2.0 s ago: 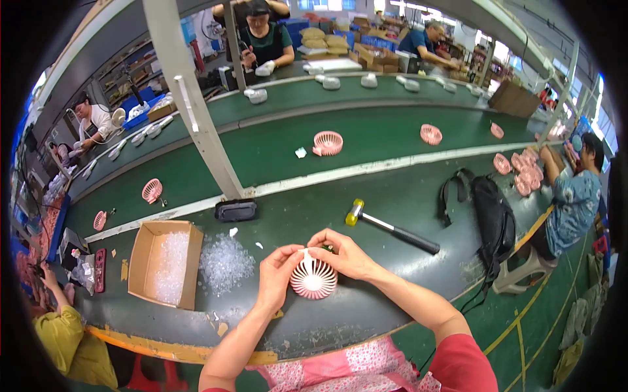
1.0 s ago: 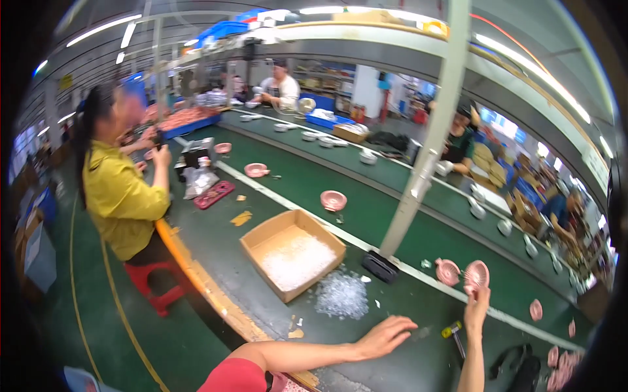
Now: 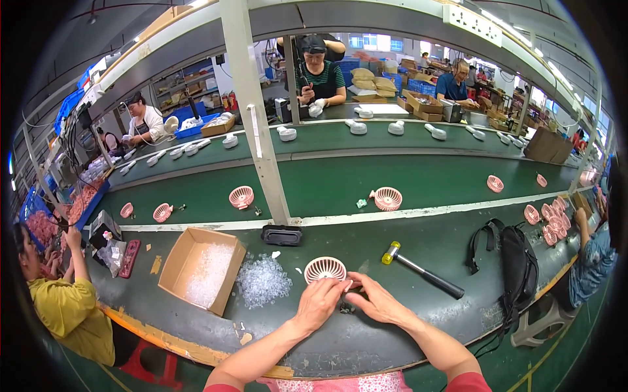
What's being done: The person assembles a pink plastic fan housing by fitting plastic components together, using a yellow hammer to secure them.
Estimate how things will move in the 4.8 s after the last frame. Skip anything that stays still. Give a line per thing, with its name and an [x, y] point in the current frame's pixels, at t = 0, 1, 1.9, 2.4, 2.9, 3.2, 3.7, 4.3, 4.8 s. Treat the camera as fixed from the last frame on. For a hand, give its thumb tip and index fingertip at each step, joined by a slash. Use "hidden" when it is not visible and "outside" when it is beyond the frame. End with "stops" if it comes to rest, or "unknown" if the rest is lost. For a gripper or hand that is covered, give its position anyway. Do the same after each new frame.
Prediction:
yellow-headed hammer: [420, 269] [420, 269] [420, 269] [420, 269] [423, 269] [402, 264] [418, 266] [409, 279] [409, 279]
pink fan housing: [326, 273] [325, 270] [359, 308] [355, 296] [355, 291] [348, 291] [339, 298] [339, 298] [336, 303]
left hand: [340, 294]/[349, 281] [334, 288]/[336, 280] [353, 310]/[349, 291] [358, 321]/[352, 292] [354, 316]/[349, 292] [351, 315]/[348, 292] [294, 279]/[292, 273] [293, 274]/[294, 270] [302, 276]/[303, 270]
right hand: [347, 296]/[348, 274] [353, 287]/[353, 283] [358, 286]/[361, 286] [366, 283]/[365, 278] [407, 266]/[407, 254] [388, 258]/[387, 244] [389, 260]/[390, 241] [357, 290]/[354, 282] [346, 290]/[344, 281]

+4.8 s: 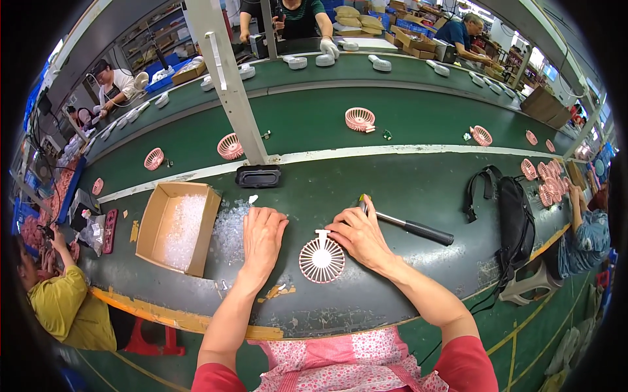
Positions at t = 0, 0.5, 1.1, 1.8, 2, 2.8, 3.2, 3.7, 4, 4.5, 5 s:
pink fan housing: [322, 260] [335, 256] [338, 254] [332, 258] [334, 258] [425, 122] stops
pink fan housing: [231, 147] [231, 147] [231, 147] [231, 147] [231, 147] [231, 147] [359, 139] [326, 213] [310, 222] [319, 222] [341, 236]
left hand: [283, 223]/[284, 216] [303, 226]/[307, 221] [321, 237]/[323, 223] [314, 231]/[317, 225] [316, 231]/[319, 226] [324, 234]/[304, 206] [314, 237]/[294, 201] [325, 242]/[332, 221] [328, 243]/[331, 231] [326, 242]/[327, 232] [333, 244]/[323, 226]
right hand: [333, 237]/[331, 227] [339, 235]/[338, 226] [341, 233]/[341, 225] [339, 233]/[340, 225] [342, 232]/[344, 228] [364, 140]/[365, 124] [325, 153]/[323, 142] [346, 245]/[348, 220] [343, 241]/[344, 236] [339, 237]/[334, 230] [348, 219]/[349, 215]

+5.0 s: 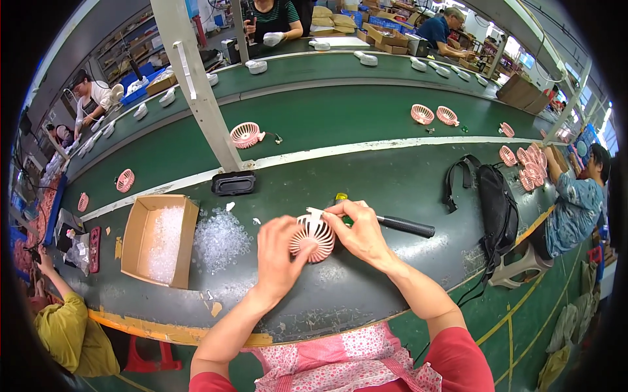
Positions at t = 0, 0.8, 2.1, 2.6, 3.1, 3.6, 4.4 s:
pink fan housing: [312, 238] [288, 253] [291, 265] [295, 263] [302, 275] [316, 138] [415, 115]
pink fan housing: [245, 134] [245, 134] [245, 134] [245, 134] [245, 134] [245, 134] [329, 220]
left hand: [312, 245]/[300, 228] [322, 264]/[320, 243] [288, 231]/[292, 224] [295, 239]/[293, 228] [303, 245]/[302, 238] [292, 228]/[293, 214] [314, 253]/[304, 212]
right hand: [325, 219]/[326, 214] [367, 218]/[365, 201] [312, 237]/[309, 228] [313, 236]/[313, 228] [315, 239]/[310, 234] [322, 143]/[322, 132] [311, 249]/[311, 242]

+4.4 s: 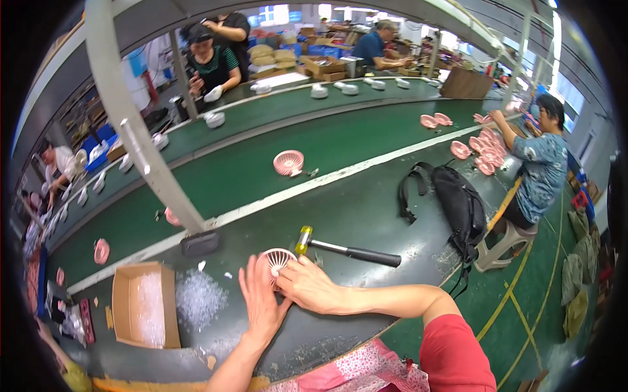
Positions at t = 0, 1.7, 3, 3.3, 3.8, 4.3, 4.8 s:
pink fan housing: [278, 267] [251, 289] [249, 293] [249, 300] [199, 286] [213, 286] [225, 282]
left hand: [289, 293]/[268, 259] [284, 285]/[271, 274] [293, 296]/[283, 284] [268, 276]/[258, 263] [266, 283]/[262, 276] [276, 282]/[271, 277] [279, 283]/[279, 275]
right hand: [284, 290]/[283, 284] [287, 264]/[289, 261] [303, 262]/[297, 248] [283, 270]/[281, 263] [279, 283]/[279, 276] [282, 286]/[282, 282] [284, 289]/[287, 282]

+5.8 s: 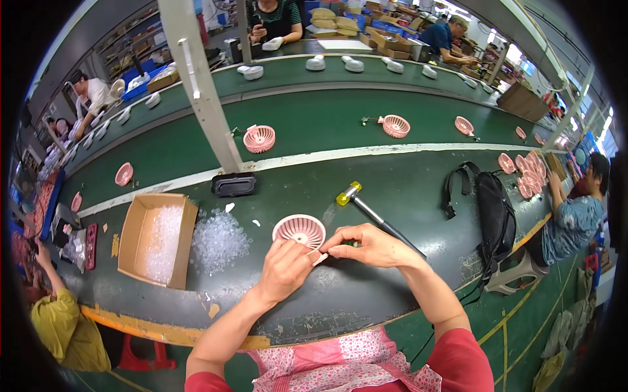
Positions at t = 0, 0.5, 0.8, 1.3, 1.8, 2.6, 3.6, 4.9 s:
pink fan housing: [299, 234] [308, 238] [307, 238] [297, 231] [293, 223] [294, 232] [317, 249] [319, 251]
pink fan housing: [395, 125] [407, 128] [401, 132] [386, 143] [430, 190] stops
pink fan housing: [259, 139] [259, 139] [259, 139] [341, 146] [392, 183] stops
left hand: [319, 260]/[314, 258] [324, 263]/[322, 259] [323, 264]/[320, 258] [319, 255]/[314, 253] [313, 249]/[311, 243] [307, 249]/[303, 243] [322, 270]/[314, 251] [323, 270]/[316, 251]
right hand: [333, 249]/[326, 247] [398, 142]/[400, 122] [330, 138]/[315, 122] [367, 155]/[365, 148] [329, 248]/[331, 232] [324, 241]/[321, 236] [332, 233]/[332, 225] [381, 222]/[381, 206]

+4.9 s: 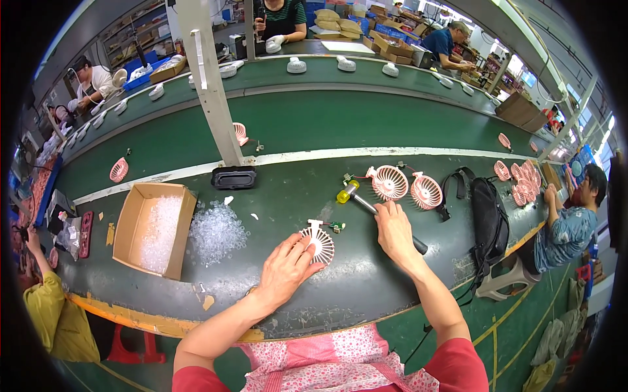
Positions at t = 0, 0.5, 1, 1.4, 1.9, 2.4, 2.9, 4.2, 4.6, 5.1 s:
yellow-headed hammer: [379, 215] [366, 223] [374, 229] stops
pink fan housing: [315, 247] [313, 255] [311, 252] [301, 256] [299, 258] [298, 255] [297, 256] [304, 259] [301, 265] [306, 254]
left hand: [318, 267]/[312, 247] [307, 257]/[300, 243] [253, 228]/[250, 224] [278, 226]/[286, 221] [290, 238]/[291, 227] [287, 233]/[287, 221] [284, 230]/[287, 222] [293, 241]/[297, 231] [291, 237]/[291, 230] [300, 247]/[301, 231]
right hand: [376, 221]/[376, 206] [364, 225]/[361, 214] [319, 230]/[317, 222] [309, 234]/[308, 227] [307, 235]/[308, 227] [309, 233]/[309, 225] [308, 236]/[308, 226] [312, 237]/[312, 230] [309, 236]/[307, 230] [315, 234]/[315, 225]

